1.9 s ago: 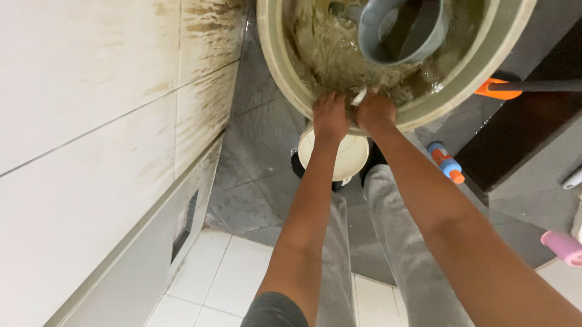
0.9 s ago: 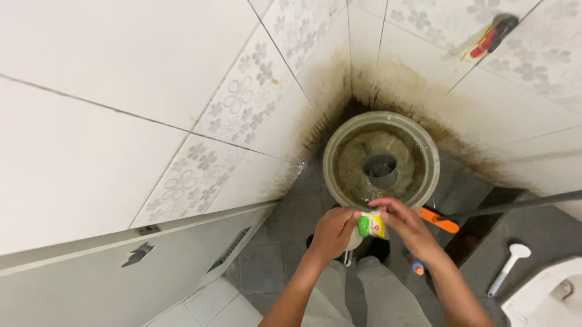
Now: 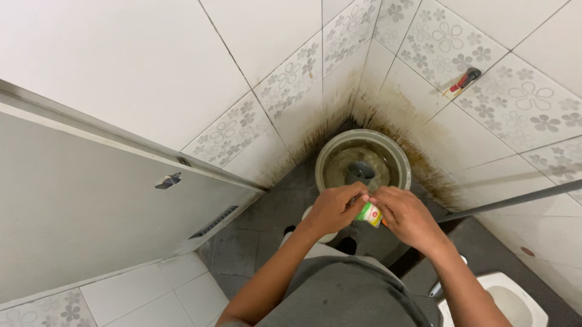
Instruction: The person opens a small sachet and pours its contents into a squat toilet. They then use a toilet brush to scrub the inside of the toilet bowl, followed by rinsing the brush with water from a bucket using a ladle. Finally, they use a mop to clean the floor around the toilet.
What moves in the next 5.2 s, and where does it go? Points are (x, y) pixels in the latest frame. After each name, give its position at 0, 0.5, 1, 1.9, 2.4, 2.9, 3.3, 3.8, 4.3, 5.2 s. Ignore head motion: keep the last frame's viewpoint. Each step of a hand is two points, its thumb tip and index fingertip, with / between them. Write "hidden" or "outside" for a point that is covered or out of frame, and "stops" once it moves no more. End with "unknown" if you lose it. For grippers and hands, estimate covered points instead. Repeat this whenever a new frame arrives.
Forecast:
small green, yellow and white sachet: (369, 213) (361, 214) (366, 212) (347, 230) (332, 260) (302, 290) (310, 326) outside outside outside
left hand: (367, 197)/(365, 199) (362, 200)/(353, 206) (358, 190)/(358, 206) (342, 225)/(340, 224) (330, 254)/(321, 248) (302, 277)/(291, 279) (311, 313)/(297, 315) outside outside outside
right hand: (372, 202)/(375, 204) (374, 208)/(367, 203) (377, 203)/(374, 202) (352, 228)/(351, 224) (342, 254)/(335, 247) (317, 283)/(311, 279) (321, 324)/outside outside outside outside

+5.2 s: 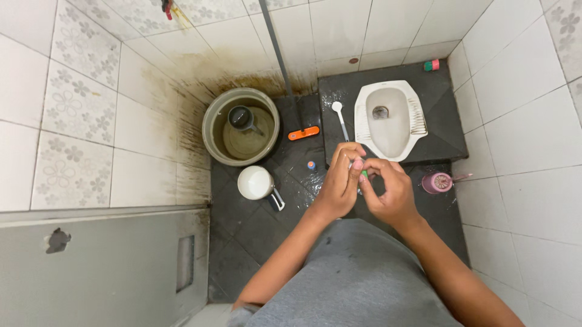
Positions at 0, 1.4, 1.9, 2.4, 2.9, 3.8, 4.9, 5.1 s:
small green, yellow and white sachet: (362, 171) (288, 155) (284, 150) (297, 142) (314, 132) (368, 125) (359, 115) (356, 115)
left hand: (359, 161)/(360, 161) (283, 152)/(279, 149) (273, 140)/(265, 141) (287, 129)/(282, 136) (299, 133)/(298, 138) (362, 117)/(367, 109) (351, 97)/(339, 108) (343, 95)/(334, 109)
right hand: (360, 176)/(365, 166) (299, 157)/(300, 154) (299, 152)/(297, 150) (312, 135)/(308, 133) (320, 153)/(321, 130) (367, 130)/(372, 126) (365, 116)/(372, 118) (365, 118)/(372, 119)

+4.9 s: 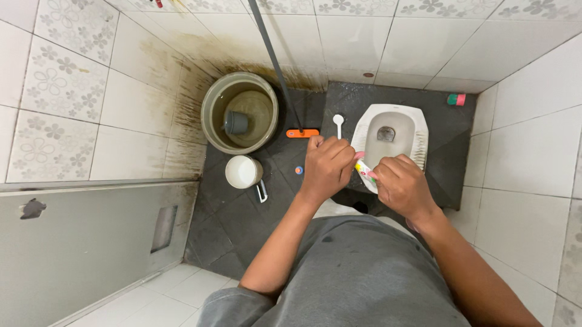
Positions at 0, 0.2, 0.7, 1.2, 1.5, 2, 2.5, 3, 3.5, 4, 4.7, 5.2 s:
small green, yellow and white sachet: (366, 172) (363, 172) (379, 162) (413, 157) (420, 147) (391, 151) (385, 147) (387, 138) (387, 146) (382, 148) (386, 145) (390, 144)
left hand: (362, 154)/(347, 162) (354, 150)/(341, 161) (365, 143)/(356, 164) (389, 151)/(384, 165) (377, 150)/(374, 162) (354, 153)/(351, 160) (353, 154)/(349, 160) (354, 151)/(351, 156) (362, 152)/(361, 157) (377, 143)/(376, 144) (372, 148)/(372, 148) (375, 148)/(375, 148)
right hand: (373, 172)/(379, 177) (372, 175)/(379, 179) (396, 180)/(377, 158) (418, 158)/(409, 153) (421, 148)/(417, 144) (390, 151)/(389, 153) (385, 147)/(384, 150) (388, 135)/(388, 141) (387, 143)/(387, 149) (384, 143)/(382, 147) (387, 143)/(385, 145) (389, 142)/(389, 144)

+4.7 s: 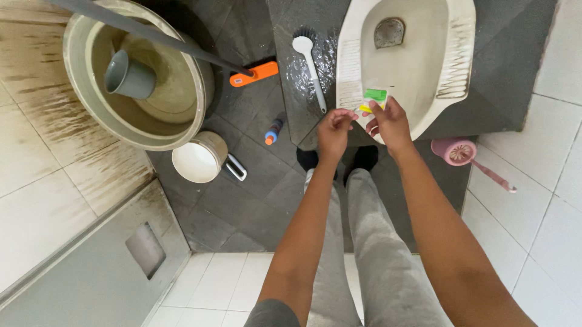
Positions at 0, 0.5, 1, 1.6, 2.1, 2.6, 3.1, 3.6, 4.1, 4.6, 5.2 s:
small green, yellow and white sachet: (374, 101) (378, 96) (449, 124) (504, 79) (488, 109) (481, 64) (440, 47) (417, 134) (431, 137) (379, 136) (324, 130)
left hand: (349, 115)/(349, 113) (355, 111)/(354, 109) (440, 131)/(437, 132) (510, 90)/(506, 92) (495, 114)/(490, 116) (483, 74)/(482, 73) (429, 65)/(430, 65) (404, 143)/(404, 143) (440, 145)/(442, 139) (382, 148)/(388, 143) (307, 144)/(294, 114)
right hand: (372, 102)/(370, 103) (376, 96)/(377, 95) (472, 125)/(465, 124) (570, 80)/(567, 79) (547, 105)/(542, 114) (545, 55)/(537, 62) (482, 38)/(477, 48) (434, 127)/(436, 133) (460, 143)/(459, 127) (402, 145)/(399, 121) (329, 135)/(329, 127)

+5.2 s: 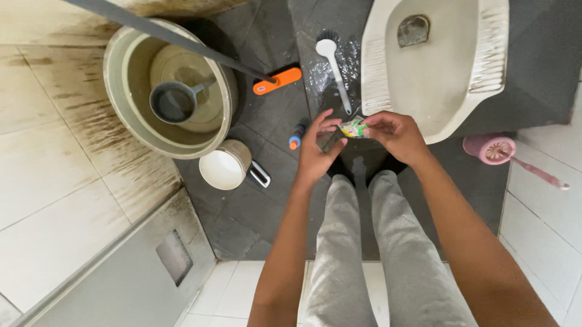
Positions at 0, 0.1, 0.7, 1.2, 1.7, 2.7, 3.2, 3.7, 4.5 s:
small green, yellow and white sachet: (353, 129) (341, 132) (276, 148) (265, 154) (280, 130) stops
white toilet brush with grey grip: (336, 74) (336, 74) (336, 74) (336, 74) (336, 74) (433, 117) (433, 110) (410, 133) (385, 124)
left hand: (345, 140)/(332, 112) (333, 143)/(325, 122) (265, 159)/(260, 157) (254, 162)/(248, 161) (268, 152)/(262, 147) (368, 141)/(368, 134) (387, 129)/(389, 124) (376, 119)/(374, 119) (338, 137)/(338, 135)
right hand: (366, 132)/(365, 124) (351, 134)/(350, 126) (314, 138)/(313, 134) (277, 145)/(275, 143) (323, 118)/(325, 105) (437, 139)/(442, 125) (440, 132)/(447, 117) (423, 155)/(424, 142) (395, 150)/(396, 129)

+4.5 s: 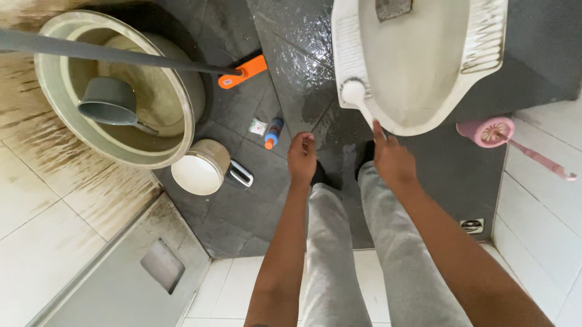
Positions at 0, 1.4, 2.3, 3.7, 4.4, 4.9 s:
white toilet brush with grey grip: (366, 112) (366, 123) (358, 96) (369, 88) (357, 99) (367, 129)
left hand: (310, 138)/(311, 135) (326, 160)/(325, 157) (326, 158)/(325, 157) (327, 160)/(326, 158) (327, 158)/(326, 156) (321, 153)/(320, 151)
right hand: (378, 145)/(376, 120) (375, 155)/(377, 132) (364, 133)/(370, 111) (373, 123)/(379, 100) (366, 132)/(367, 109) (371, 162)/(378, 140)

